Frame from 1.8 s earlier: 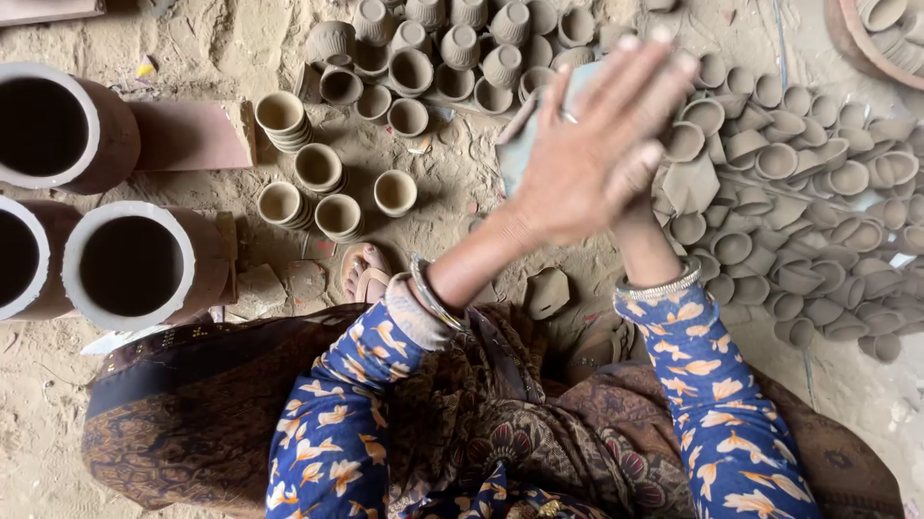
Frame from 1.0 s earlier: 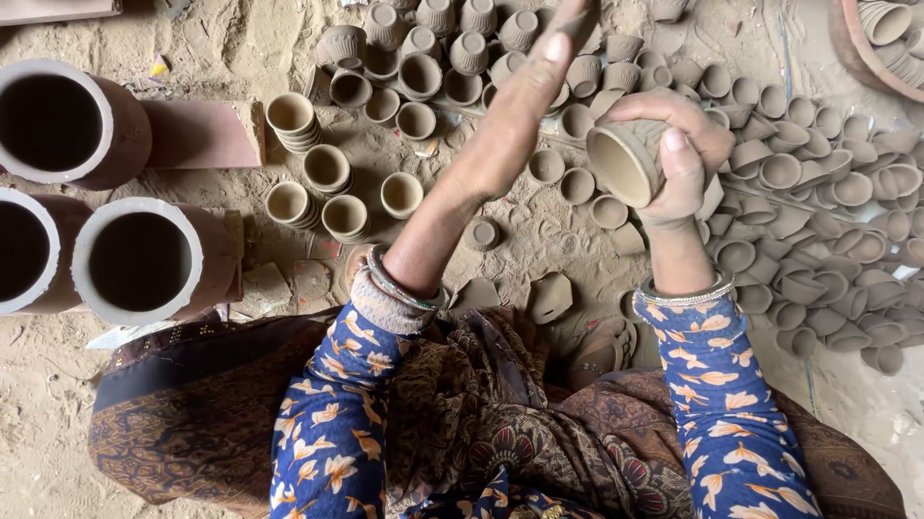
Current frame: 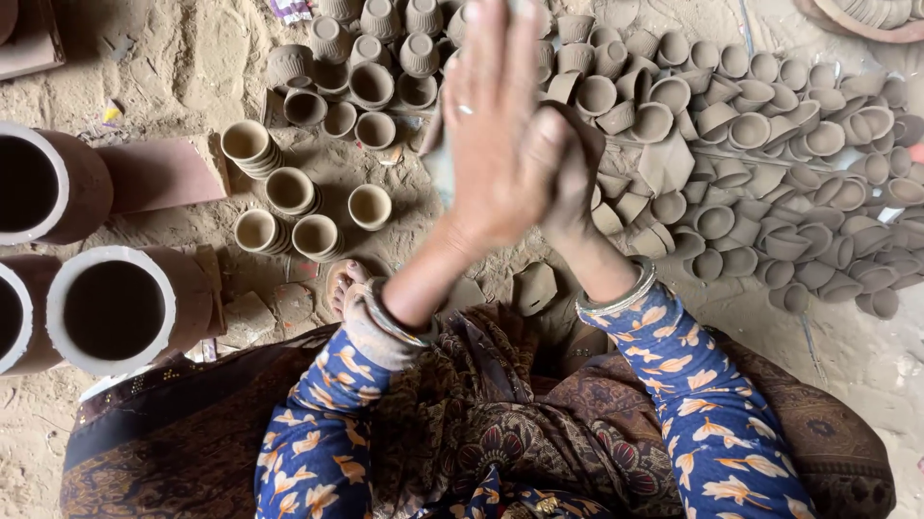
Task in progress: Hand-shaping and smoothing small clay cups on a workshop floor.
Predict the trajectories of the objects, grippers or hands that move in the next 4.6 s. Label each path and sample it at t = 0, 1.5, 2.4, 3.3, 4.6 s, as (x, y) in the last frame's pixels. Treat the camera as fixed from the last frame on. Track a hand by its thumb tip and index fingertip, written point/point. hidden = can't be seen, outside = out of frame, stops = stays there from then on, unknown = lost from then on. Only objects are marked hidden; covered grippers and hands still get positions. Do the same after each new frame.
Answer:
small ribbed clay cup: hidden (564, 74) (515, 79) (534, 73) (523, 62)
dusty sandpaper sheet: (459, 144) (487, 114) (491, 118) (483, 99) (490, 113)
left hand: (549, 132)/(528, 38) (455, 71)/(468, 21) (449, 61)/(479, 11) (434, 54)/(492, 40) (451, 59)/(498, 30)
right hand: (562, 119)/(534, 136) (641, 34)/(555, 23) (552, 82)/(534, 48) (596, 59)/(570, 34) (532, 103)/(534, 71)

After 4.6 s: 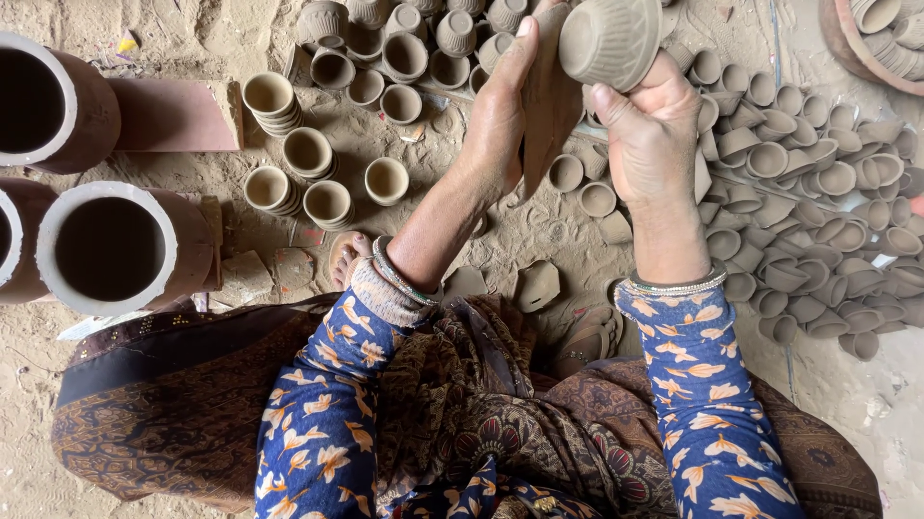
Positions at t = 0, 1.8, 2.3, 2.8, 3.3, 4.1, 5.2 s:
small ribbed clay cup: (611, 40) hidden hidden (323, 185) stops
small ribbed clay cup: (545, 156) (545, 156) (545, 156) (551, 133) (565, 135) (588, 124) (641, 96)
dusty sandpaper sheet: (549, 94) hidden hidden (433, 66) (493, 94) (552, 124) (542, 112)
right hand: (598, 89)/(608, 55) (353, 227)/(355, 218) (497, 182)/(500, 168) (531, 180)/(534, 145) (602, 137)/(590, 135) (624, 118)/(621, 124) (657, 114)/(642, 94)

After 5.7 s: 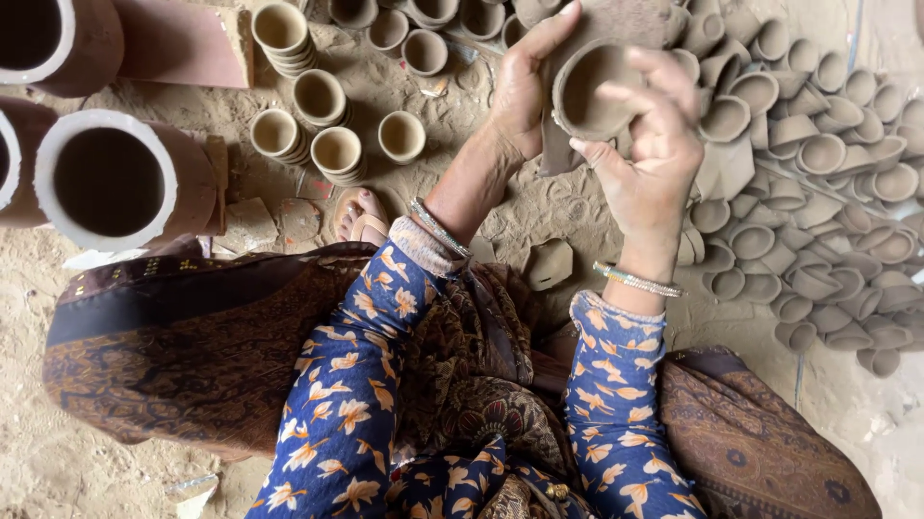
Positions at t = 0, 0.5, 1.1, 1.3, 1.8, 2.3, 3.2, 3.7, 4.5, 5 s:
small ribbed clay cup: (599, 91) (602, 81) hidden hidden hidden (598, 103) (535, 158) hidden hidden hidden
dusty sandpaper sheet: (614, 36) (632, 24) (558, 110) (546, 102) (578, 131) (537, 50) (535, 67) (547, 112) (548, 99) (596, 71)
left hand: (566, 3)/(615, 17) (590, 2)/(626, 35) (660, 84)/(669, 14) (633, 46)/(631, 1) (658, 126)/(657, 51) outside (577, 5)/outside (628, 45)/outside (612, 41)/outside (648, 59)/(636, 25)
right hand: (566, 140)/(606, 89) (559, 129)/(611, 72) (610, 132)/(611, 152) (602, 143)/(593, 132) (641, 122)/(626, 124) (589, 136)/(594, 135) (540, 171)/(536, 149) (571, 148)/(574, 135) (573, 150)/(567, 153) (595, 131)/(597, 123)

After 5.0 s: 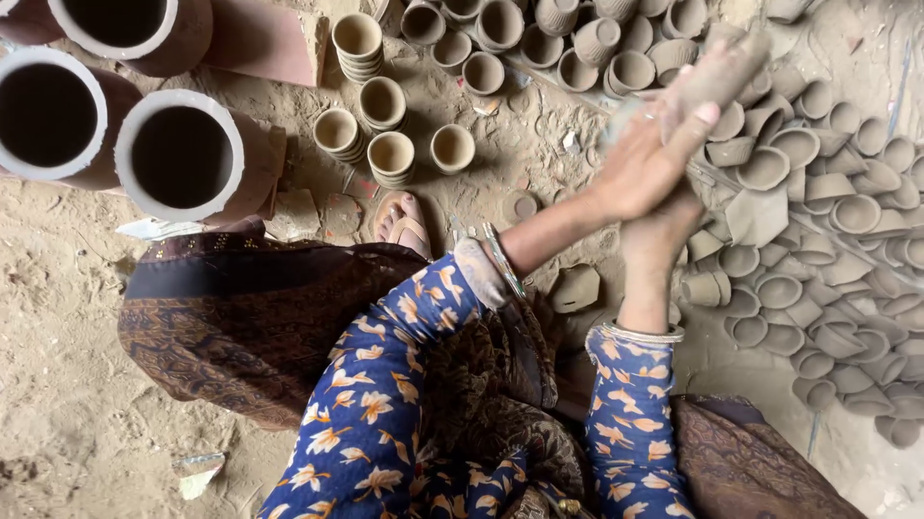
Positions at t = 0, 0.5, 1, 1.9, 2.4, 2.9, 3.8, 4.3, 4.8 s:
small ribbed clay cup: hidden (663, 138) (659, 172) (619, 152) (647, 149) (668, 152) hidden hidden (670, 149)
dusty sandpaper sheet: (650, 108) (613, 52) (660, 94) (608, 59) (614, 80) (627, 78) (691, 145) (689, 137) (653, 96)
left hand: (704, 102)/(692, 69) outside/(636, 4) (703, 123)/(674, 42) (628, 55)/(619, 51) (587, 17)/(629, 25) (572, 21)/(632, 17) (688, 176)/(748, 107) (710, 165)/(729, 95) (653, 122)/(644, 154)
right hand: (641, 164)/(643, 157) (662, 171)/(668, 150) (622, 177)/(622, 176) (589, 180)/(591, 170) (635, 182)/(645, 164) (654, 179)/(664, 162) (676, 172)/(679, 156) (660, 183)/(654, 180) (650, 183)/(645, 162)

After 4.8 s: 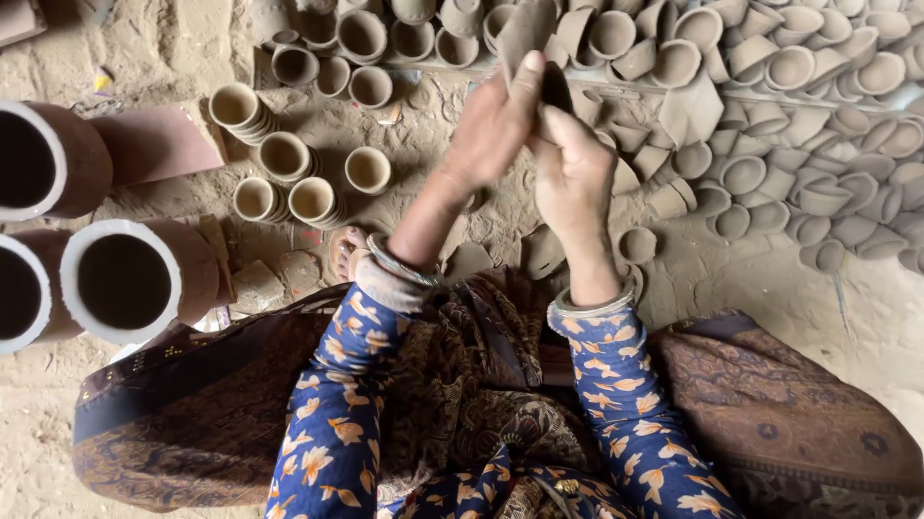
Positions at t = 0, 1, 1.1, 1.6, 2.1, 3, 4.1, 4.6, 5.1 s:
dusty sandpaper sheet: (523, 46) (574, 146) (571, 123) (585, 162) (606, 150) (571, 150) (582, 154) (590, 156) (592, 164)
left hand: (529, 73)/(546, 102) (629, 167)/(614, 97) (618, 142)/(610, 76) (628, 180)/(620, 123) (627, 185)/(624, 126) (651, 160)/(656, 98) (659, 148)/(663, 109) (662, 162)/(667, 114) (656, 187)/(664, 142)
right hand: (550, 132)/(537, 115) (667, 109)/(643, 94) (654, 109)/(623, 109) (660, 112)/(639, 101) (668, 122)/(640, 122) (718, 123)/(665, 150) (710, 132)/(659, 146) (717, 131)/(668, 140) (711, 139)/(664, 153)

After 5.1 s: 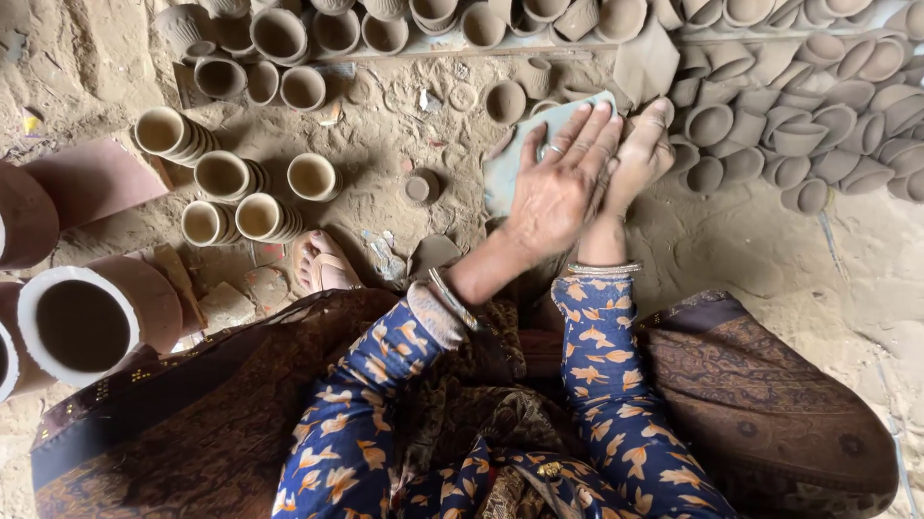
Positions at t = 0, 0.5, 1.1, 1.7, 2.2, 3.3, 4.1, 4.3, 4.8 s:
small ribbed clay cup: hidden (576, 87) hidden hidden (541, 86) hidden hidden (562, 89) (565, 84)
dusty sandpaper sheet: (541, 150) (527, 78) (518, 96) (522, 106) (489, 48) (502, 115) (475, 116) (515, 98) (443, 85)
left hand: (610, 166)/(612, 116) (532, 70)/(548, 42) (564, 95)/(547, 29) (578, 126)/(569, 61) (461, 36)/outside (574, 123)/(555, 54) (538, 81)/(518, 24) (560, 97)/(537, 47) (495, 59)/outside
right hand: (664, 104)/(618, 125) (616, 84)/(625, 77) (542, 112)/(543, 88) (564, 108)/(560, 89) (537, 118)/(539, 94) (557, 112)/(546, 99) (504, 134)/(506, 136) (538, 123)/(533, 110) (555, 124)/(564, 99)

